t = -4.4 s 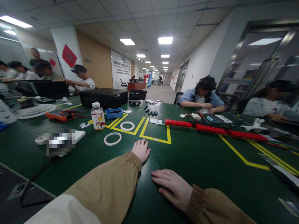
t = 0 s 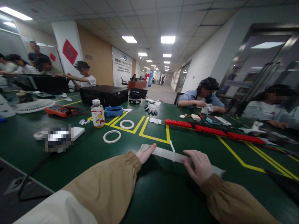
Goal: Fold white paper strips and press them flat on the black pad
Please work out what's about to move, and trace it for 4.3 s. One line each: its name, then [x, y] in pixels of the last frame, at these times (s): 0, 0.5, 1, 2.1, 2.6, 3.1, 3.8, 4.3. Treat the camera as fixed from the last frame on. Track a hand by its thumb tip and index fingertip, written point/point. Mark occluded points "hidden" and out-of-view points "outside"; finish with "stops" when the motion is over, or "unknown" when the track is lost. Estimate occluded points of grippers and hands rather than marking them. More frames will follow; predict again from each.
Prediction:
white flat ribbon strip: [180, 158] [175, 146] [177, 150] [176, 149] [178, 150] [180, 152] [173, 150] [175, 153]
left hand: [156, 143]/[159, 156] [151, 137]/[158, 150] [154, 139]/[158, 153] [146, 133]/[146, 141] unknown
right hand: [186, 159]/[184, 156] [184, 157]/[182, 149] [194, 153]/[193, 152] [181, 148]/[184, 150] unknown

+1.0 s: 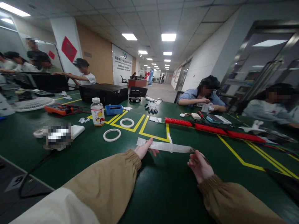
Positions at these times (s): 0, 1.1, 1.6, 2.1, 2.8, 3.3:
left hand: [154, 138]/[158, 152] [146, 132]/[146, 139] unknown
right hand: [194, 151]/[193, 150] [181, 146]/[183, 148] unknown

